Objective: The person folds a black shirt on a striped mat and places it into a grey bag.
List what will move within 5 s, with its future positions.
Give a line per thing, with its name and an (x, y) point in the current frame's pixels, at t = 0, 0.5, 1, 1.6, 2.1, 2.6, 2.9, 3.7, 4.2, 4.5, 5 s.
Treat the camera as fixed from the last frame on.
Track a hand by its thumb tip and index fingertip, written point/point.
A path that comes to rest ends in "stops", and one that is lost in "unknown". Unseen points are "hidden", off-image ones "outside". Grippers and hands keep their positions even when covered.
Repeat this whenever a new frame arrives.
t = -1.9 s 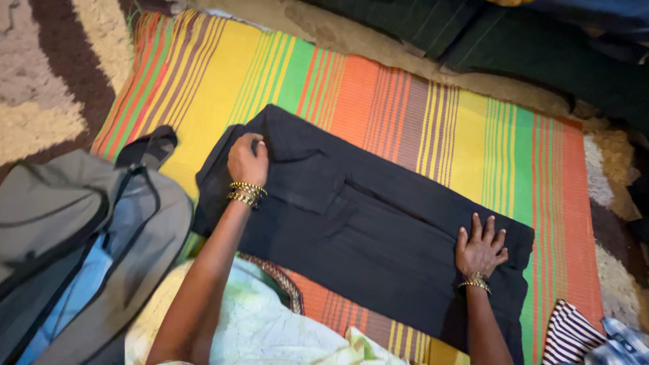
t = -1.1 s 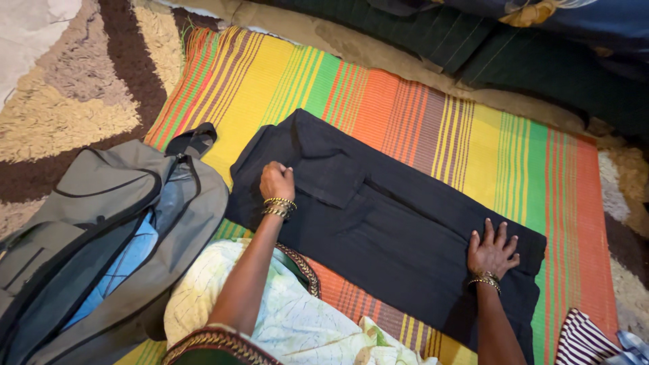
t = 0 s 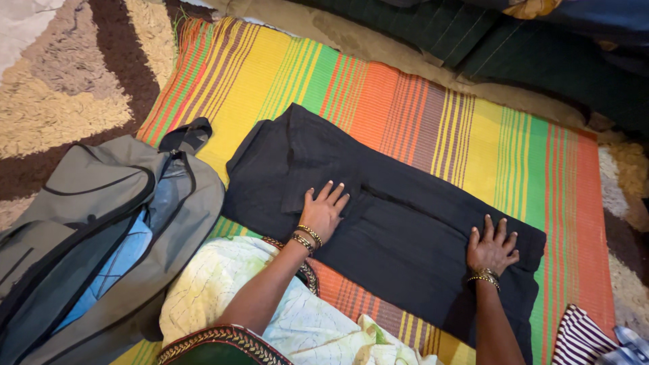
black shirt: (379, 223) (378, 222) (379, 220) (377, 219) (376, 219) (375, 218) (374, 215) (384, 210) stops
left hand: (339, 216)/(346, 196) (338, 190)/(339, 181) (334, 177)/(329, 172) (329, 178)/(323, 176) (327, 178)/(323, 173) (342, 221)/(352, 194) (348, 209)/(351, 183) (337, 222)/(337, 195) (331, 225)/(332, 203) (341, 186)/(333, 160) (337, 165)/(332, 140)
right hand: (474, 228)/(490, 214) (473, 230)/(489, 218) (443, 229)/(440, 223) (445, 206)/(446, 198) (535, 237)/(532, 237) (497, 251)/(519, 251) (408, 212)/(429, 187) (456, 246)/(479, 232) (372, 255)/(375, 230) stops

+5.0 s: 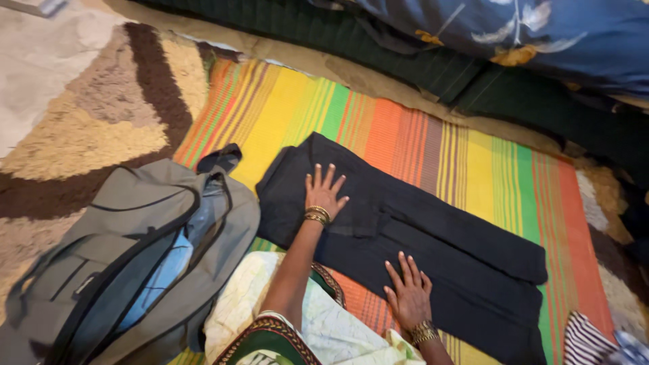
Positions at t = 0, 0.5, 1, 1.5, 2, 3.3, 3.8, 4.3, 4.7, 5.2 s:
left hand: (348, 199)/(343, 175) (343, 228)/(338, 200) (370, 281)/(378, 254) (366, 283)/(374, 256) (369, 286)/(380, 265) (366, 287)/(377, 265) (383, 279)/(395, 259) (389, 208)/(391, 189) (386, 217)/(386, 198) (342, 274)/(342, 241)
right hand: (386, 288)/(389, 262) (382, 285)/(385, 260) (375, 295)/(383, 267) (442, 294)/(456, 273) (492, 302)/(505, 279) (505, 277)/(530, 273) (478, 256)/(498, 245) (392, 193)/(407, 180) (500, 253)/(530, 249) (532, 288)/(549, 290)

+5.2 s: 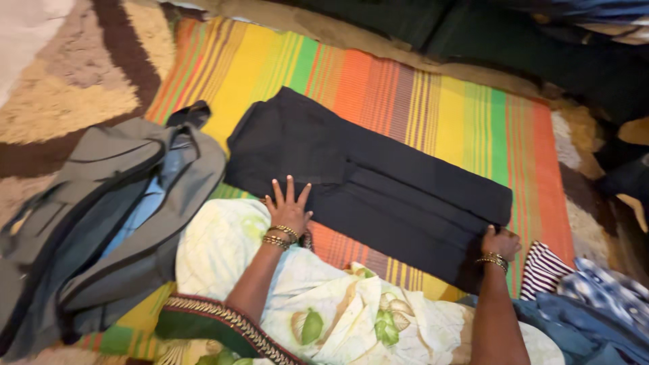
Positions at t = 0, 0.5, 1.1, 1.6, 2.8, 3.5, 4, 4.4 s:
black shirt: (363, 188) (362, 190) (371, 187) (360, 182) (354, 180) (343, 172) stops
left hand: (310, 217)/(308, 187) (300, 201)/(285, 179) (274, 178)/(275, 161) (269, 182)/(263, 165) (274, 190)/(265, 173) (290, 188)/(286, 169) (387, 255)/(388, 237) (404, 265)/(397, 241)
right hand: (488, 221)/(504, 223) (488, 234)/(508, 254) (483, 247)/(510, 266) (482, 260)/(507, 253) (487, 223)/(500, 211) (429, 200)/(440, 182) (401, 250)/(430, 235) (413, 230)/(419, 224)

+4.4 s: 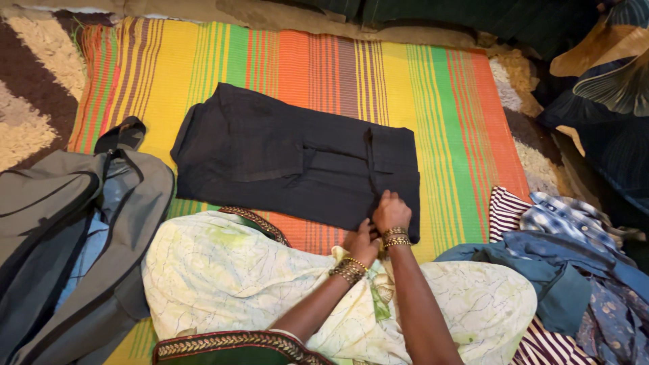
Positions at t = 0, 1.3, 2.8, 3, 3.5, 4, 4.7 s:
left hand: (380, 240)/(369, 218) (350, 225)/(344, 215) (349, 245)/(351, 217) stops
right hand: (382, 204)/(386, 198) (375, 133)/(376, 124) (375, 171)/(376, 164) (371, 172)/(372, 167) (369, 173)/(370, 164) (364, 182)/(362, 170) (393, 194)/(402, 192)

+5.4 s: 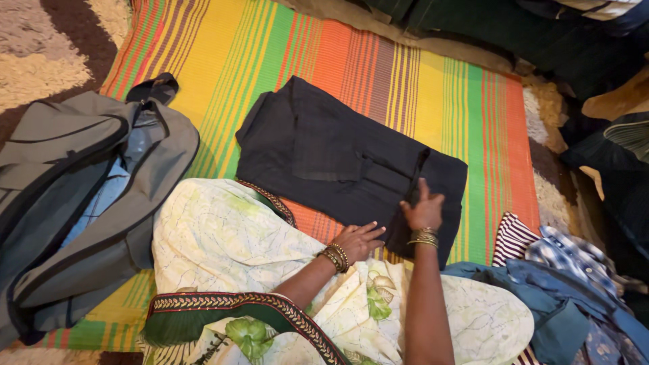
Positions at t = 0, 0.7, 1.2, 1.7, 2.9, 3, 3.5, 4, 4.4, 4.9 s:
black shirt: (351, 168) (352, 172) (348, 171) (351, 173) (346, 168) (346, 170) (347, 167) (347, 169) (349, 167) (319, 148)
left hand: (368, 251)/(380, 245) (402, 252)/(391, 229) (408, 240)/(400, 233) (384, 234)/(379, 222) (367, 229)/(362, 221) (368, 230)/(361, 223) (366, 229)/(363, 224) (371, 238)/(377, 217) (373, 245)/(383, 228) (348, 210)/(346, 203)
right hand: (403, 205)/(423, 181) (420, 200)/(422, 180) (422, 197)/(431, 178) (409, 186)/(417, 172) (389, 173)/(401, 158) (397, 172)/(413, 160) (390, 180)/(406, 167) (431, 207)/(455, 211) (421, 204)/(440, 198) (319, 173)/(327, 161)

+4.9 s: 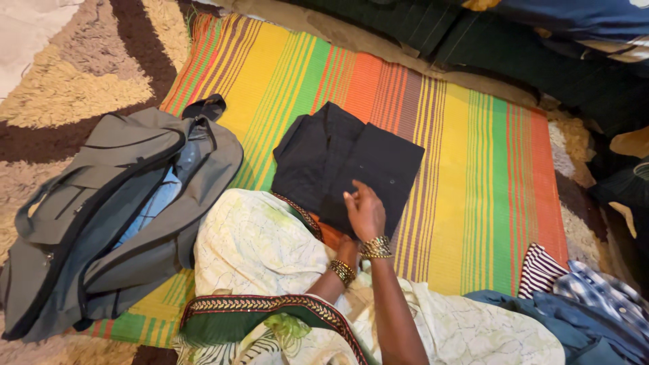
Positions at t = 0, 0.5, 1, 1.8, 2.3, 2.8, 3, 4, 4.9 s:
black shirt: (347, 170) (347, 171) (350, 176) (358, 169) (385, 141) (381, 137) (381, 137) (383, 181) (384, 141)
left hand: (371, 231)/(369, 225) (371, 233)/(371, 234) (375, 234)/(371, 231) (344, 204)/(326, 189) (343, 142)/(335, 133) (352, 149)/(351, 140) (352, 157)/(351, 150) (368, 205)/(369, 179) (349, 142)/(352, 127)
right hand: (347, 194)/(356, 183) (392, 215)/(410, 213) (387, 232)/(401, 228) (407, 197)/(427, 193) (404, 193)/(406, 195) (421, 152)/(416, 119) (433, 152)/(427, 134) (377, 204)/(393, 182) (408, 148)/(407, 140)

